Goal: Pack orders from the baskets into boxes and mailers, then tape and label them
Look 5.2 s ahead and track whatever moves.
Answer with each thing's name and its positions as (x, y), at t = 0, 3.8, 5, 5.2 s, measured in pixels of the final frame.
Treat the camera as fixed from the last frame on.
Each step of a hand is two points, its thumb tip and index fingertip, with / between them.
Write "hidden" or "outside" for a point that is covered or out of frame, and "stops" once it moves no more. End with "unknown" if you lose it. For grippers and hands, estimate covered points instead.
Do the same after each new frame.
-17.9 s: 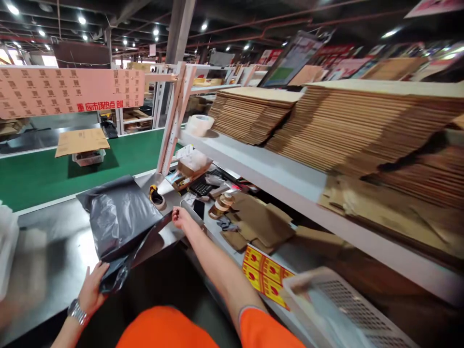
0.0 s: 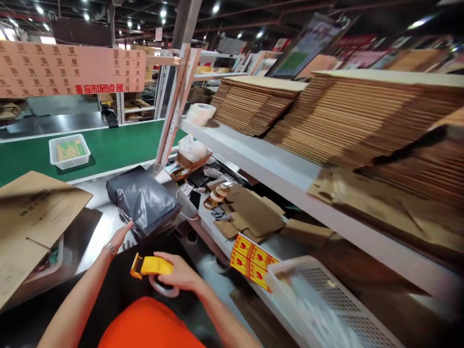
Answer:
yellow tape dispenser with tape roll: (157, 273) (174, 195) (167, 273) (146, 250)
right hand: (160, 279)/(151, 255) (180, 191)/(176, 192) (178, 269)/(167, 256) (151, 246)/(143, 236)

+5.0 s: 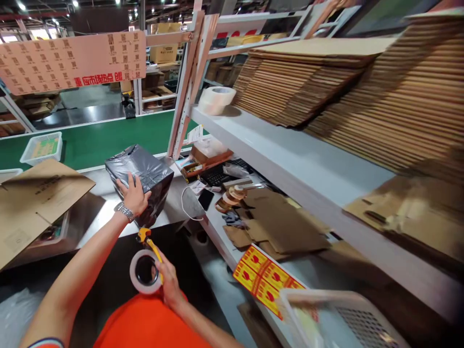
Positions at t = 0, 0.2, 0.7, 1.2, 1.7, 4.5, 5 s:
dark gray plastic mailer package: (140, 179) (140, 179) (143, 181) (139, 185) (150, 183) (133, 206) (131, 193)
yellow tape dispenser with tape roll: (146, 263) (130, 238) (161, 242) (157, 204) (153, 165) (170, 169) (175, 206)
left hand: (148, 191)/(138, 176) (149, 191)/(137, 176) (130, 215)/(133, 197) (127, 190)/(127, 191) (130, 161)/(135, 172) (116, 227)/(106, 238) (102, 197)/(92, 195)
right hand: (156, 261)/(152, 248) (134, 235)/(131, 226) (165, 250)/(160, 232) unknown

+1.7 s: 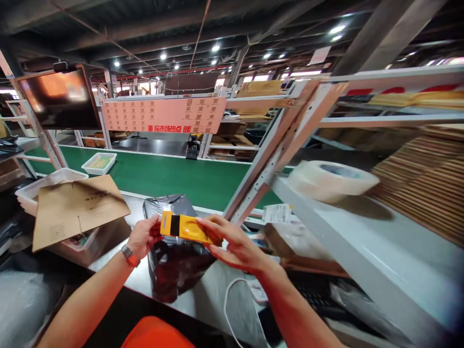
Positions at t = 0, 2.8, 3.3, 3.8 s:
dark gray plastic mailer package: (176, 249) (154, 254) (157, 239) (156, 236)
yellow tape dispenser with tape roll: (188, 230) (217, 236) (206, 292) (100, 330)
left hand: (163, 214)/(165, 225) (125, 269)/(112, 272) (128, 227)/(121, 220) (131, 224)/(124, 217)
right hand: (206, 242)/(193, 219) (223, 237)/(213, 232) (208, 300)/(209, 290) (100, 345)/(116, 314)

